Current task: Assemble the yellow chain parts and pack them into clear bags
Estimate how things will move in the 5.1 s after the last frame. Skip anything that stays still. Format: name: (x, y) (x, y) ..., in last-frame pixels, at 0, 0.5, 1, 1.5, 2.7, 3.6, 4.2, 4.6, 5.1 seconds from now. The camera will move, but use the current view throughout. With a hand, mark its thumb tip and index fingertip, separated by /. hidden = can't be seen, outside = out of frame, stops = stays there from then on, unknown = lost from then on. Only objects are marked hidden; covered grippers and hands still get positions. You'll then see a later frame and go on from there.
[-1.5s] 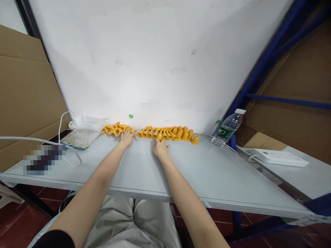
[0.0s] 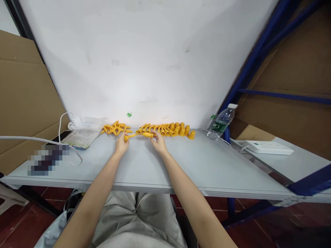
left hand: (127, 140)/(129, 136) (128, 140)/(130, 135) (131, 137)/(133, 132) (132, 137)/(134, 133) (133, 138)/(135, 134) (136, 137)/(135, 134) stops
right hand: (151, 138)/(150, 132) (148, 138)/(147, 131) (147, 135)/(147, 131) (149, 133)/(150, 138) (149, 135)/(149, 134) (149, 135)/(149, 132) (149, 131)/(151, 138) (150, 136)/(149, 132) (149, 131)/(152, 138)

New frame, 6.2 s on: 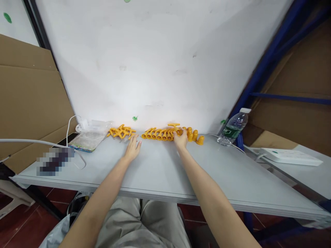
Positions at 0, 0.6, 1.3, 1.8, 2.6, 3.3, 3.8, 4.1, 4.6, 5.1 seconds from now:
yellow plastic cap: (200, 141) (200, 141) (200, 141) (198, 141) (187, 134) (176, 126) (163, 133) (161, 134) (160, 135) (154, 138)
yellow T-shaped part with metal spiral: hidden hidden hidden hidden hidden hidden (129, 132) (133, 144) (137, 143) (135, 141)
left hand: (140, 141)/(140, 135) (141, 143)/(141, 136) (141, 143)/(141, 136) (140, 143)/(141, 136) (140, 143)/(141, 137) (131, 136)/(132, 133) (129, 129)/(131, 130) (133, 130)/(135, 130) (140, 143)/(138, 147) (134, 143)/(134, 140)
right hand: (174, 132)/(178, 129) (175, 136)/(179, 133) (174, 136)/(178, 132) (195, 140)/(197, 138) (189, 144)/(189, 141) (172, 130)/(176, 126) (161, 136)/(163, 131) (159, 137)/(162, 132) (158, 138)/(161, 134) (154, 141)/(155, 135)

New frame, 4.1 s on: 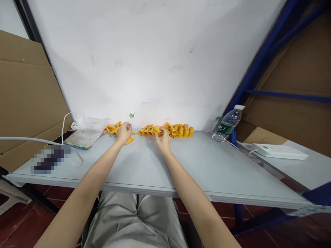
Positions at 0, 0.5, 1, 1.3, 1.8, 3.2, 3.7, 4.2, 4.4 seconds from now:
yellow plastic cap: (157, 130) (156, 131) (150, 134) (150, 135) (147, 136) stops
yellow T-shaped part with metal spiral: (129, 141) (134, 140) (132, 138) (131, 138) (135, 136) stops
left hand: (130, 127)/(132, 127) (137, 140)/(135, 144) (131, 140)/(131, 137) (129, 140)/(130, 137) (133, 139)/(135, 133) (136, 137)/(138, 132) (136, 137)/(137, 132) stops
right hand: (156, 133)/(158, 129) (154, 134)/(157, 130) (151, 137)/(151, 132) (151, 139)/(150, 132) (148, 138)/(147, 132) (152, 131)/(156, 140) (150, 133)/(151, 133) (149, 135)/(150, 134) (150, 135)/(151, 136)

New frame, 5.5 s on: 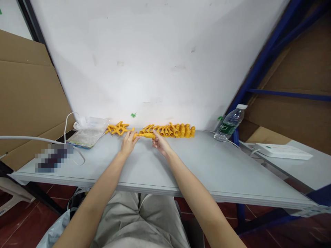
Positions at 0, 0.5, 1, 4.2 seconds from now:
yellow plastic cap: (149, 136) (164, 128) (171, 130) hidden
yellow T-shaped part with metal spiral: (138, 135) (153, 124) (168, 124) hidden
left hand: (140, 136)/(138, 132) (138, 135)/(138, 129) (138, 136)/(139, 132) (123, 132)/(124, 128)
right hand: (152, 129)/(153, 135) (160, 127)/(164, 126) (170, 134)/(170, 128) (149, 142)/(148, 138)

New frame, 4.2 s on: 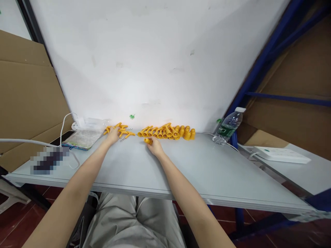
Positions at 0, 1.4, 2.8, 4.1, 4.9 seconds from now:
yellow T-shaped part with metal spiral: (118, 127) (134, 137) stops
left hand: (121, 133)/(122, 129) (131, 140)/(134, 134) (135, 138)/(136, 134) stops
right hand: (148, 144)/(147, 140) (146, 140)/(146, 134) (151, 131)/(149, 136) (149, 136)/(149, 132) (149, 133)/(150, 138)

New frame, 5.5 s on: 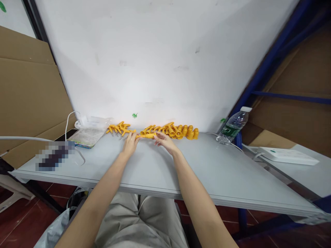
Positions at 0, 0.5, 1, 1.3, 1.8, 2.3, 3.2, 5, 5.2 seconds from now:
yellow plastic cap: (190, 134) (190, 134) (190, 134) (190, 134) (190, 134) (190, 134) (190, 134) hidden (168, 146)
left hand: (139, 137)/(140, 135) (139, 136)/(140, 135) (139, 137)/(140, 135) (139, 137)/(140, 135) (140, 137)/(140, 135) (140, 137)/(140, 135) (142, 138)/(140, 132) (140, 142)/(144, 140) (136, 139)/(139, 138)
right hand: (152, 136)/(151, 132) (153, 132)/(155, 140) (153, 134)/(152, 135) (153, 136)/(151, 132) (152, 132)/(155, 139) (152, 134)/(153, 136) (154, 131)/(152, 136) unknown

